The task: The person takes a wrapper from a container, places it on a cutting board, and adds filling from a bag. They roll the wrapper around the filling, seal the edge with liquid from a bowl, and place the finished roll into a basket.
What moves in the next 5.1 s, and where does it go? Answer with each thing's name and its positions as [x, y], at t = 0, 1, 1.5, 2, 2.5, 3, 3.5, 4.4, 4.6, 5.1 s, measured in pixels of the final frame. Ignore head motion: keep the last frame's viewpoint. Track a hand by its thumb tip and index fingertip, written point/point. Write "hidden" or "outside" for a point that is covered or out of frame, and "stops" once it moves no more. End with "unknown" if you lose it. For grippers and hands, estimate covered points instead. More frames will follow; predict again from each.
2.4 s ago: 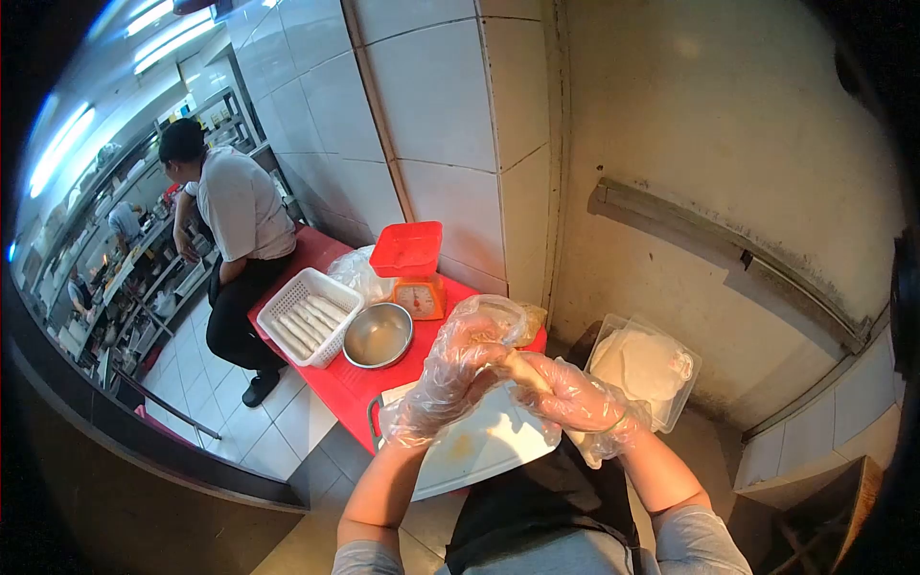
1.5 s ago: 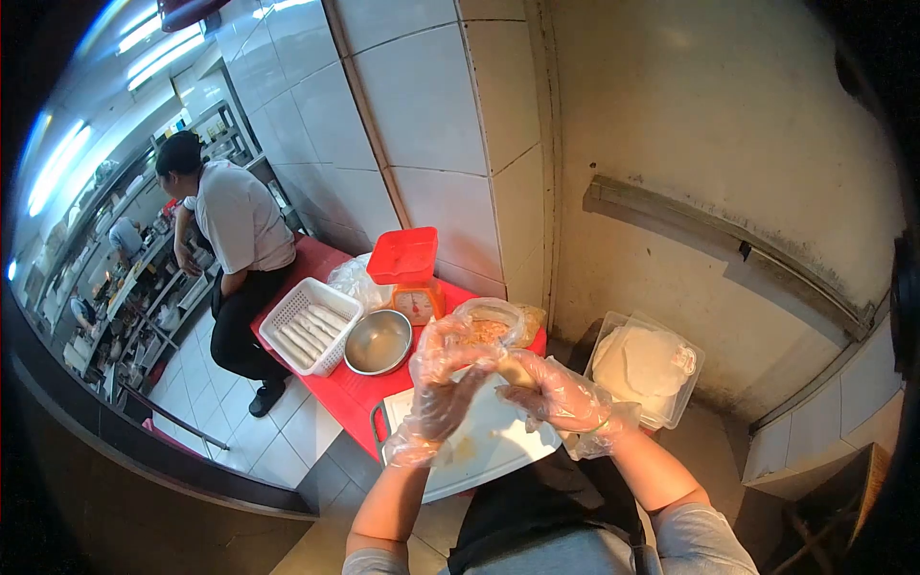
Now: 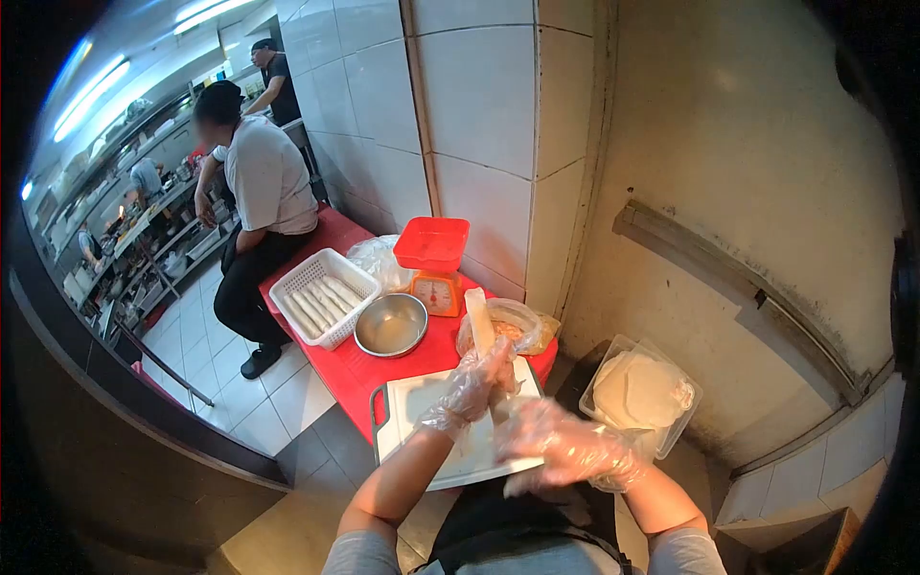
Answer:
rolled spring roll: [487, 349] [502, 386] [504, 389] [505, 391] [502, 390] [504, 395] [506, 378] [536, 417] stops
left hand: [506, 341]/[506, 357] [538, 387]/[550, 366] [537, 388]/[545, 363] [526, 374]/[532, 355] [536, 379]/[525, 343] [529, 366]/[531, 332] [547, 372]/[532, 339] [501, 340]/[518, 351] [510, 371]/[513, 377] [507, 369]/[529, 348]
right hand: [516, 488]/[502, 462] [535, 384]/[515, 375] [524, 383]/[511, 369] [523, 399]/[510, 372] [518, 399]/[510, 375] [530, 395]/[516, 383] [549, 377]/[536, 329] [533, 411]/[497, 411] [529, 415]/[495, 416] [538, 396]/[502, 406]

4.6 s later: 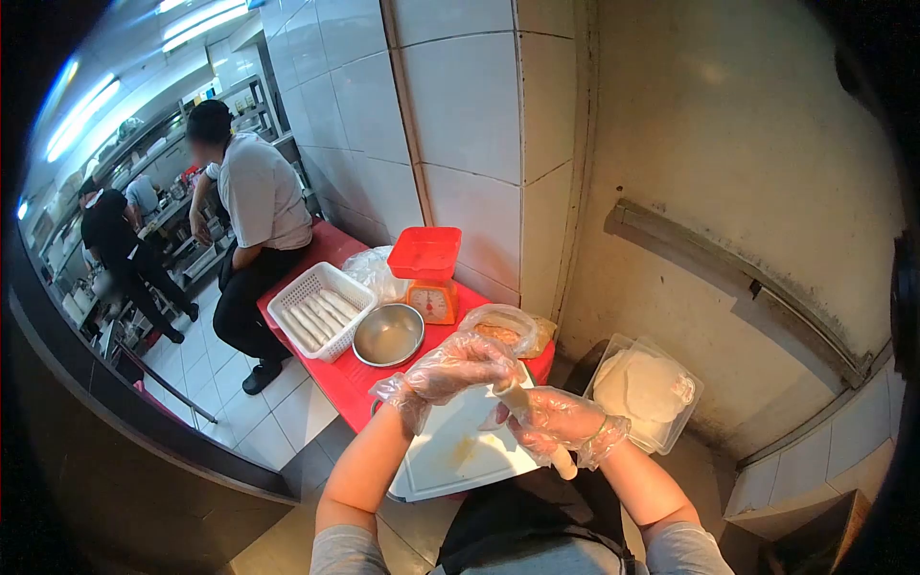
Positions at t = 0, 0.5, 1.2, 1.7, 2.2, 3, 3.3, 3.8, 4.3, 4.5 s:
rolled spring roll: [535, 421] [535, 422] [482, 419] [474, 413] [347, 344] [319, 317] hidden hidden hidden hidden
clear container lid with white sheets on top: [644, 391] [644, 391] [644, 391] [644, 391] [644, 391] [644, 391] [598, 344] [644, 382] [711, 434] [712, 469]
left hand: [504, 375]/[508, 380] [501, 372]/[522, 351] [446, 441]/[426, 396] [482, 421]/[486, 401] [347, 329]/[350, 327] [343, 314]/[324, 300] [317, 294]/[309, 281] [559, 282]/[583, 255] [611, 406]/[618, 404] [622, 408]/[626, 402]
right hand: [525, 417]/[493, 419] [533, 398]/[499, 409] [538, 384]/[540, 363] [508, 399]/[500, 386] [550, 384]/[545, 383] [565, 391]/[564, 387] [636, 393]/[632, 405] [666, 433]/[668, 442] [719, 490]/[719, 488] [718, 522]/[716, 521]

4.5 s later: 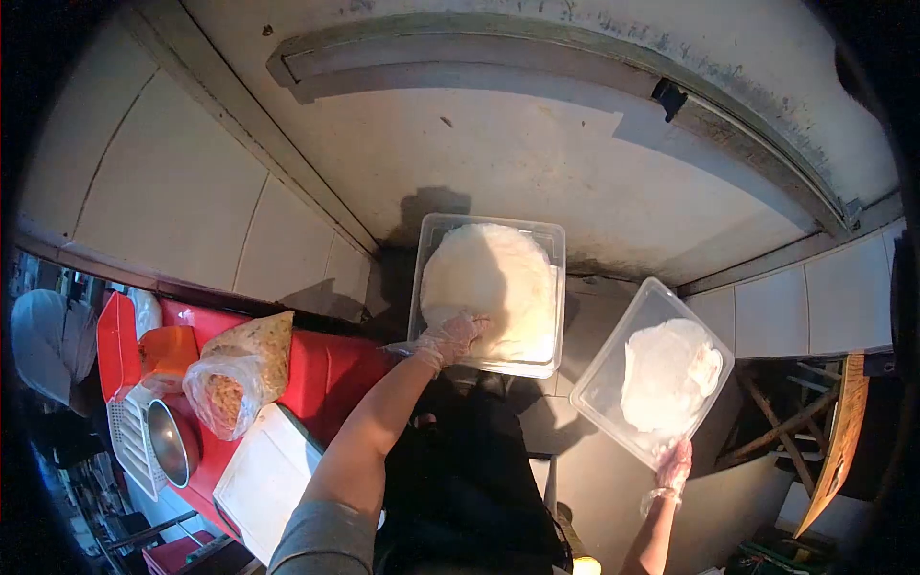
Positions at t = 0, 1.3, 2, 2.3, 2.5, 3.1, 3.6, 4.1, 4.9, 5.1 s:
clear container lid with white sheets on top: [657, 375] [513, 292] [495, 308] stops
thin white wrapper sheet: [489, 290] [367, 229] [294, 507] [275, 523] stops
portion of orange filling: hidden hidden hidden hidden hidden [224, 410] [220, 411] [215, 410] [185, 427] [194, 439]
clear plastic bag of filling: [241, 379] [241, 379] [241, 379] [241, 379] [247, 367] [224, 381] [220, 377] [203, 396] [192, 404] [164, 442]
left hand: [484, 342]/[489, 325] [323, 198]/[326, 156] [252, 526]/[233, 504] [212, 520]/[177, 504] [222, 454]/[199, 435] [223, 426]/[206, 385] [197, 441]/[185, 397] [227, 416]/[198, 390] [192, 442]/[175, 401] [170, 443]/[179, 407]
right hand: [684, 440]/[681, 432] [576, 351]/[577, 347] [402, 425]/[404, 401] [250, 439]/[252, 431] [250, 389]/[254, 379] [247, 401]/[234, 389] [252, 398]/[228, 369] [220, 435]/[197, 405] [199, 425]/[178, 409] [177, 466]/[159, 455]

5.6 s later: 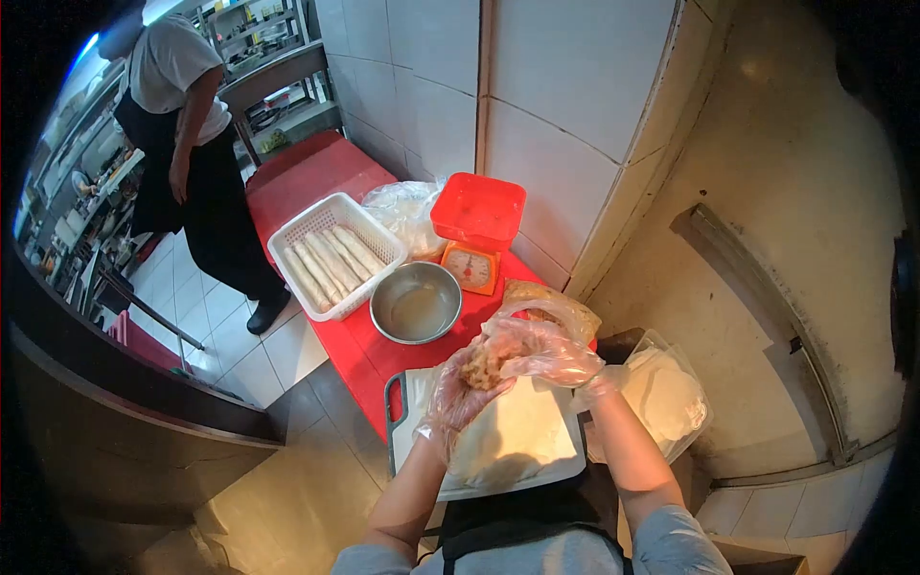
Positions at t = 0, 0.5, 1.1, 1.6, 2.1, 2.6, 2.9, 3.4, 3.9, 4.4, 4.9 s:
portion of orange filling: [482, 368] [476, 397] [480, 204] [481, 204] [483, 204] [483, 204] [483, 204] [483, 204] [483, 204] [483, 204] [483, 186]
left hand: [466, 349]/[484, 336] [455, 375]/[475, 366] [492, 200]/[485, 183] [525, 195]/[497, 156] [548, 316]/[561, 317] [544, 336]/[550, 315] [534, 333]/[539, 323] [535, 289]/[539, 293] [484, 194]/[470, 187] [492, 177]/[470, 158] [501, 195]/[495, 196]
right hand: [508, 370]/[490, 334] [548, 336]/[542, 322] [521, 342]/[516, 328] [522, 348]/[513, 338] [551, 325]/[542, 316] [555, 327]/[548, 316] [551, 329]/[546, 318] [553, 329]/[551, 323] stops

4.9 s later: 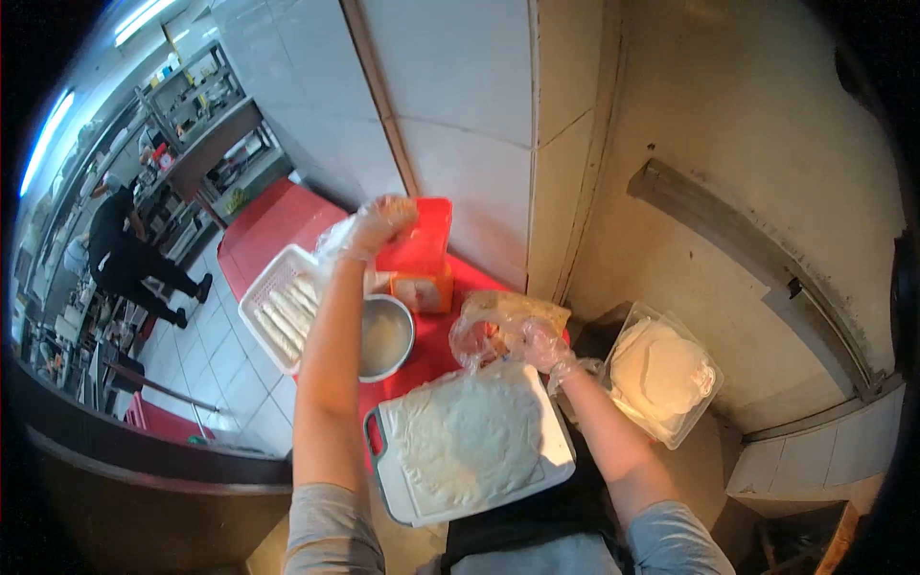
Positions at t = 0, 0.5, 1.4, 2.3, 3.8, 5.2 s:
portion of orange filling: [398, 213] [492, 451] [483, 456] [473, 455] [473, 462] [480, 456]
clear plastic bag of filling: [506, 325] [505, 333] [505, 333] [495, 336] [499, 346] [499, 346]
left hand: [418, 217]/[413, 220] [502, 455]/[491, 432] [493, 460]/[486, 448] [493, 466]/[458, 431] [482, 470]/[474, 457] [421, 404]/[423, 395]
right hand: [506, 338]/[510, 336] [521, 435]/[510, 416] [501, 456]/[488, 440] [500, 359]/[488, 334] [491, 462]/[485, 452] [510, 414]/[509, 377]

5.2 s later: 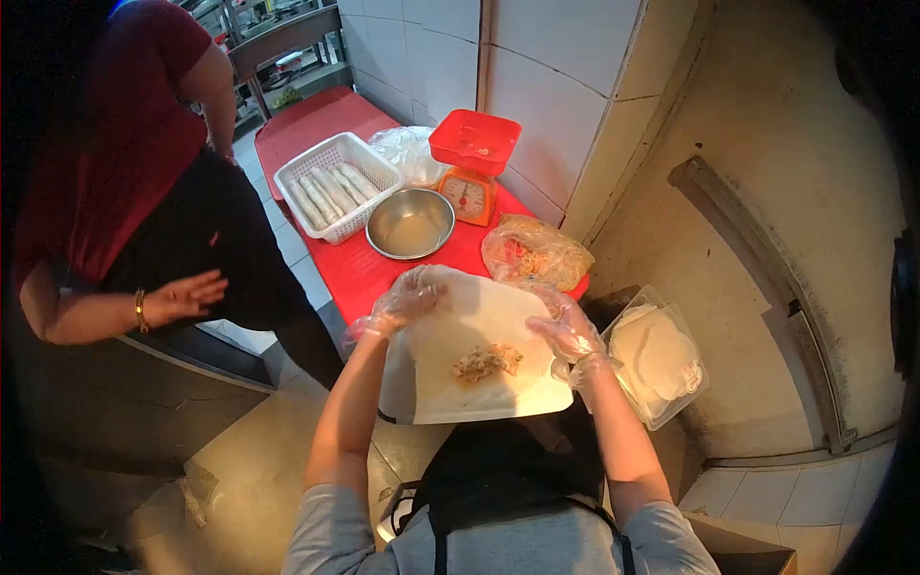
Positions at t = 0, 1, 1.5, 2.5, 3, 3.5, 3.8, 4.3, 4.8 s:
portion of orange filling: [486, 362] [476, 380] [454, 383] [440, 381] [438, 384] [450, 386] [446, 390] [443, 385] [453, 386]
left hand: [444, 292]/[446, 287] [476, 398]/[480, 358] [458, 393]/[462, 372] [436, 387]/[441, 370] [432, 390]/[432, 376] [447, 394]/[447, 375] [444, 394]/[445, 375] [436, 397]/[438, 378] [442, 396]/[451, 379]
right hand: [529, 322]/[533, 290] [483, 394]/[483, 358] [469, 390]/[467, 373] [445, 386]/[451, 369] [449, 390]/[450, 374] [459, 395]/[456, 377] [458, 397]/[457, 378] [452, 393]/[455, 374] [468, 392]/[465, 378]

